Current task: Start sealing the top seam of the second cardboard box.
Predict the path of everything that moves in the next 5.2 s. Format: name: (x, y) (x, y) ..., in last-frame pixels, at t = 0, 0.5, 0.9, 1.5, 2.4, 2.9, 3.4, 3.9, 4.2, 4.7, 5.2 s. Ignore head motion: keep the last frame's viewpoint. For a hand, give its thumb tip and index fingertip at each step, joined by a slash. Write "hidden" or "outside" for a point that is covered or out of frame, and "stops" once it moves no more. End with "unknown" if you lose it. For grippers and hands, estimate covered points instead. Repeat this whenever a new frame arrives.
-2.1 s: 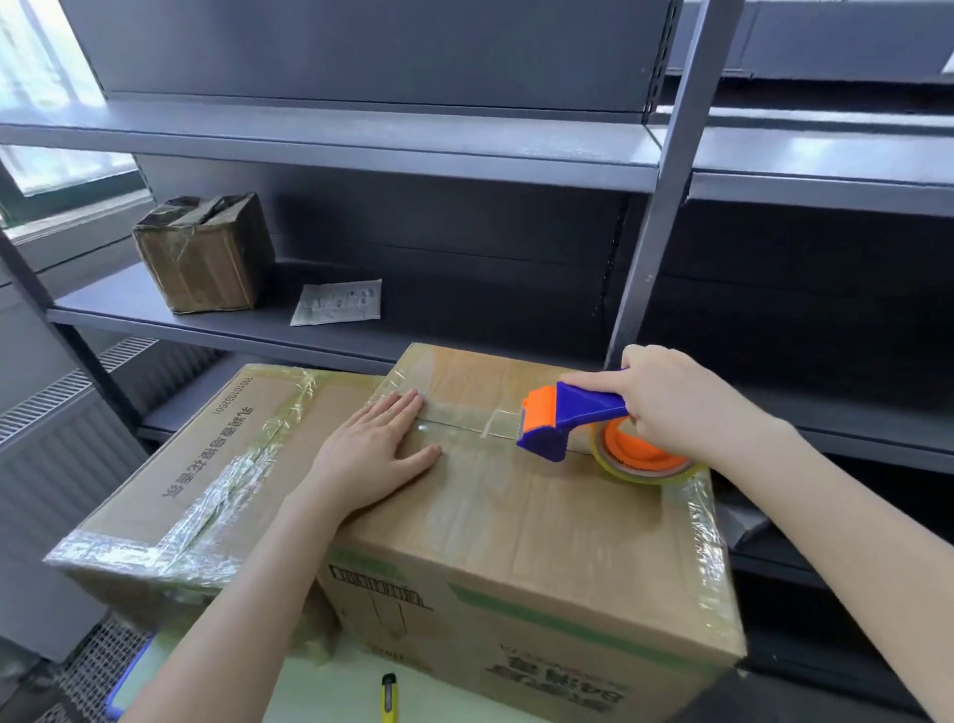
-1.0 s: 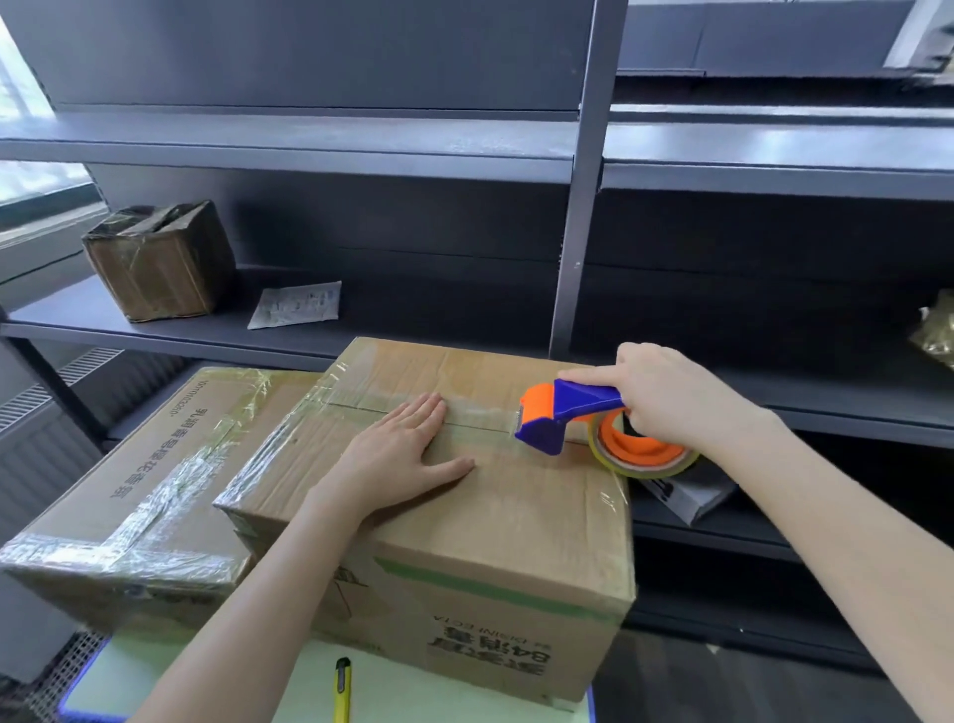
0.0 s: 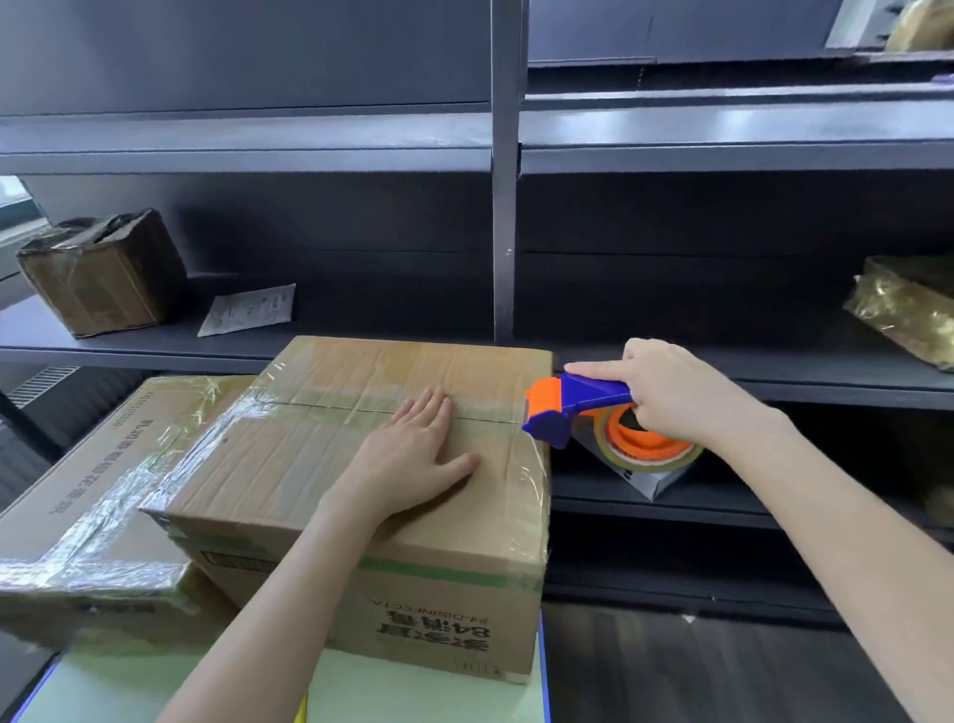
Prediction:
orange and blue tape dispenser: (604, 414) (620, 422) (672, 430) (724, 445) (649, 447) (638, 416) (587, 340) (440, 361) stops
large cardboard box with green stripe: (380, 484) (380, 484) (380, 484) (380, 484) (380, 484) (380, 484) (380, 484) (380, 484) (380, 484) (384, 494) (426, 491)
left hand: (484, 448)/(458, 380) (551, 474)/(523, 393) (551, 475)/(528, 397) (555, 471)/(541, 401) (558, 459)/(569, 424) (591, 484)/(556, 475) (576, 466)/(580, 482) (411, 440)/(400, 392) (395, 431)/(396, 395) (280, 396)/(256, 408) (326, 373)/(294, 347)
right hand: (615, 390)/(558, 346) (625, 402)/(571, 351) (680, 401)/(619, 357) (729, 413)/(655, 375) (608, 415)/(567, 402) (627, 426)/(614, 363) (567, 340)/(588, 270) (473, 414)/(466, 360) (473, 438)/(463, 400) (515, 425)/(514, 394) (355, 542)/(408, 422)

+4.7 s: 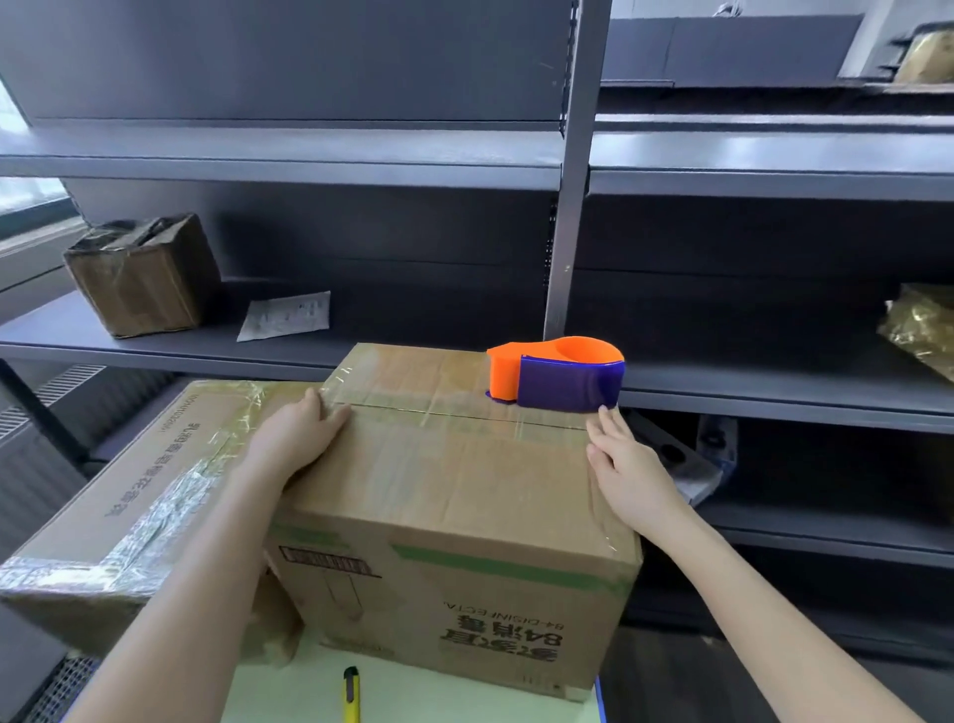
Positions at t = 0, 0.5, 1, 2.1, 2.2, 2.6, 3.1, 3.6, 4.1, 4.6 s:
orange and blue tape dispenser: (556, 373) (556, 373) (556, 373) (556, 373) (556, 373) (556, 373) (462, 332) (495, 356) (492, 442) (445, 521)
large cardboard box with green stripe: (455, 507) (506, 506) (543, 520) (478, 546) (481, 552) (507, 534) stops
left hand: (346, 405)/(319, 416) (400, 384)/(364, 356) (379, 484)/(368, 468) (400, 489)/(390, 442) (410, 519)/(381, 463) (461, 446)/(414, 437) (503, 357)/(446, 343) (460, 363)/(438, 338) (416, 419)/(440, 419) (428, 472)/(427, 496)
right hand: (588, 441)/(583, 410) (456, 556)/(492, 436) (579, 574)/(542, 460) (499, 659)/(481, 511) (561, 647)/(512, 520) (568, 607)/(554, 497) (532, 441)/(527, 430) (501, 396)/(500, 308) (510, 452)/(505, 373) (511, 507)/(500, 423)

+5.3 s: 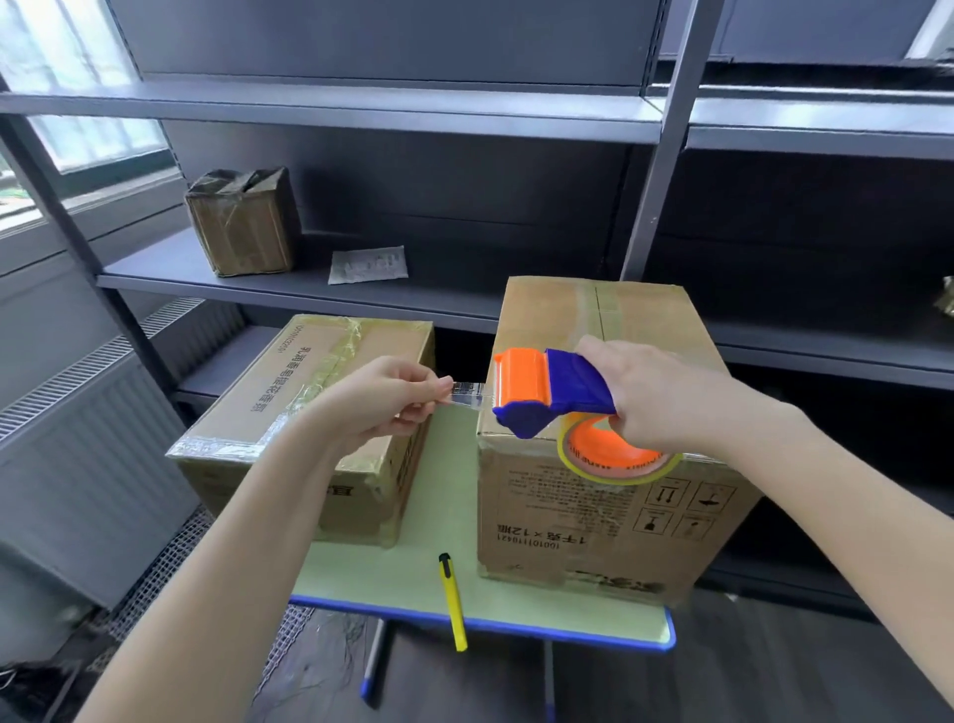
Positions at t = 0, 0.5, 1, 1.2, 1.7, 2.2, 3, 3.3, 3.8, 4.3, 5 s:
orange and blue tape dispenser: (581, 405) (577, 410) (690, 407) (703, 407) (740, 407) (745, 404) outside outside outside outside outside
left hand: (457, 384)/(444, 406) (434, 392)/(421, 408) (440, 395)/(417, 418) (449, 400)/(416, 422) (480, 440)/(470, 476) (576, 467)/(558, 417) (539, 447)/(539, 393) (540, 443)/(538, 391) (741, 472)/(714, 401) (733, 466)/(709, 415) (732, 467)/(709, 415)
right hand: (596, 428)/(576, 375) (621, 431)/(593, 384) (691, 435)/(658, 370) (695, 436)/(665, 370) (705, 437)/(669, 370) (704, 431)/(665, 370) (771, 389)/(693, 348) (833, 391)/(751, 361) (842, 395)/(779, 350) (870, 427)/(801, 374) (878, 423)/(829, 371)

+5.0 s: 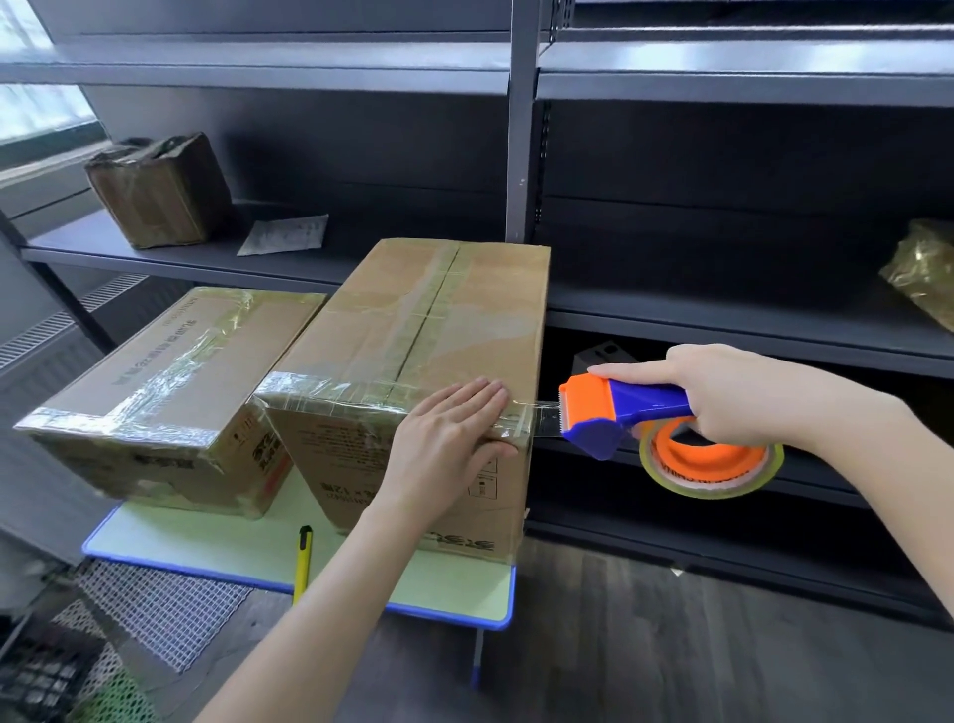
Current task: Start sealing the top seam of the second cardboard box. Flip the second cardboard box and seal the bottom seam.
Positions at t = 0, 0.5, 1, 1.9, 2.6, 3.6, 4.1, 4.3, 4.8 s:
orange and blue tape dispenser: (663, 420) (670, 428) (676, 426) (619, 441) (602, 426) (497, 298) (446, 325) (461, 337) (461, 337)
left hand: (511, 450)/(498, 394) (510, 449)/(500, 393) (510, 450)/(498, 394) (498, 456)/(522, 407) (491, 459)/(519, 412) (534, 447)/(508, 404) (247, 395)/(251, 385) (253, 393)/(260, 381) (253, 396)/(236, 423)
right hand: (655, 406)/(580, 349) (673, 405)/(591, 349) (675, 406)/(604, 349) (617, 394)/(538, 383) (576, 405)/(535, 379) (491, 325)/(497, 233) (417, 345)/(414, 279) (388, 353)/(375, 301) (258, 393)/(251, 362)

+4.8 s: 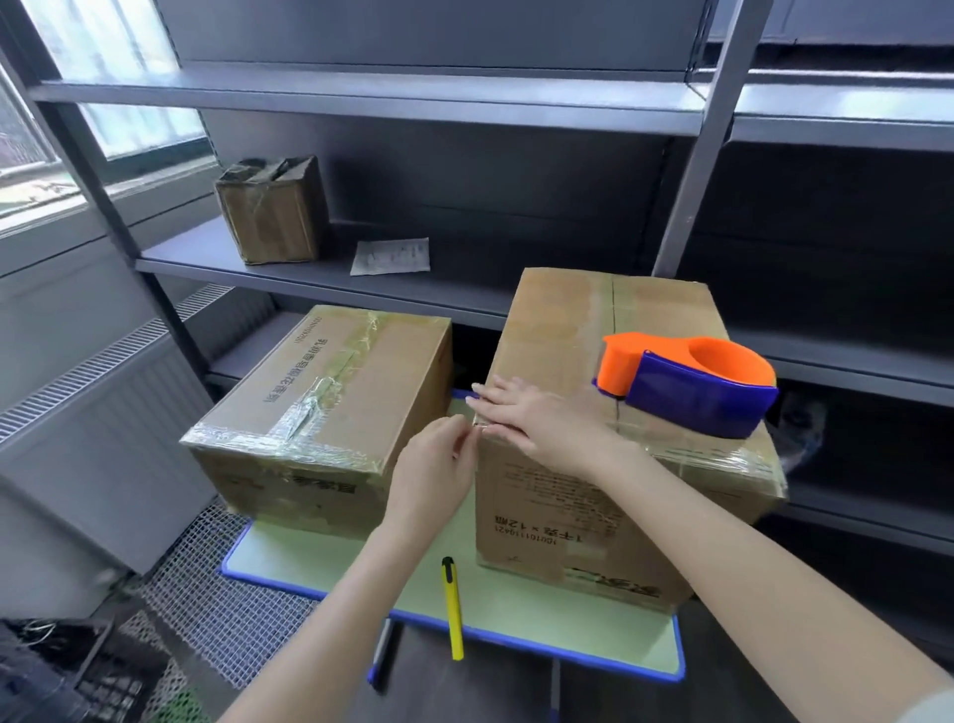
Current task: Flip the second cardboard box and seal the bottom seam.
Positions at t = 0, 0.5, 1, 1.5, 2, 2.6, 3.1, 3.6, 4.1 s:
left hand: (474, 428)/(460, 456) (482, 435)/(456, 448) (515, 438)/(523, 398) (590, 450)/(588, 408) (661, 463)/(653, 421) (768, 494)/(764, 454) (767, 483)/(776, 458) (787, 513)/(766, 459) (770, 493)/(773, 460)
right hand: (483, 425)/(463, 392) (493, 428)/(476, 382) (547, 439)/(528, 386) (616, 453)/(592, 396) (698, 465)/(656, 419) (807, 455)/(767, 432) (776, 485)/(747, 434) (764, 489)/(805, 475) (768, 469)/(827, 483)

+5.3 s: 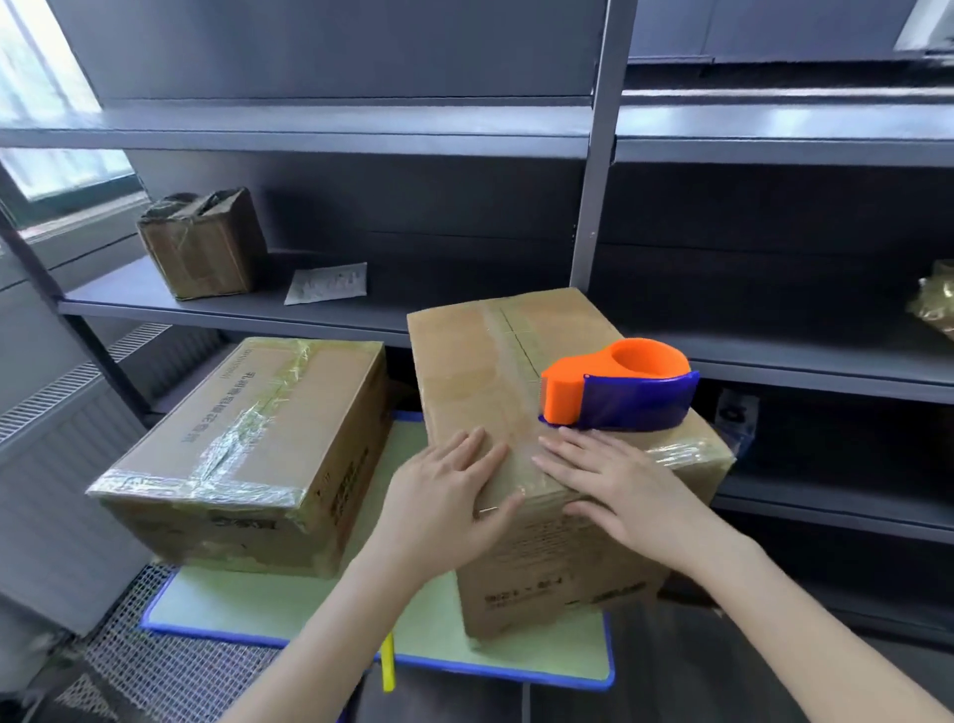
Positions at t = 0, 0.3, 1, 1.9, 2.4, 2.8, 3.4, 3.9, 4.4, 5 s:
orange and blue tape dispenser: (620, 385) (620, 385) (620, 385) (620, 385) (620, 385) (620, 385) (620, 385) (620, 385) (620, 385) (522, 283)
large cardboard box with green stripe: (552, 455) (543, 462) (527, 470) (580, 480) (571, 481) (566, 481) (544, 473) (498, 474) (531, 463) (535, 447)
left hand: (516, 495)/(499, 455) (469, 428)/(477, 421) (477, 431)/(488, 404) (446, 438)/(424, 425) (441, 361)/(439, 360) (466, 340)/(468, 334) (426, 361)/(424, 360) (380, 438)/(362, 451) (436, 412)/(398, 416) (491, 302)/(480, 275)
right hand: (555, 505)/(525, 444) (489, 521)/(510, 446) (566, 547)/(538, 457) (645, 503)/(618, 423) (462, 504)/(487, 421) (385, 499)/(444, 410) (441, 573)/(451, 484) (579, 528)/(541, 482) (649, 479)/(612, 444) (613, 448)/(579, 421)

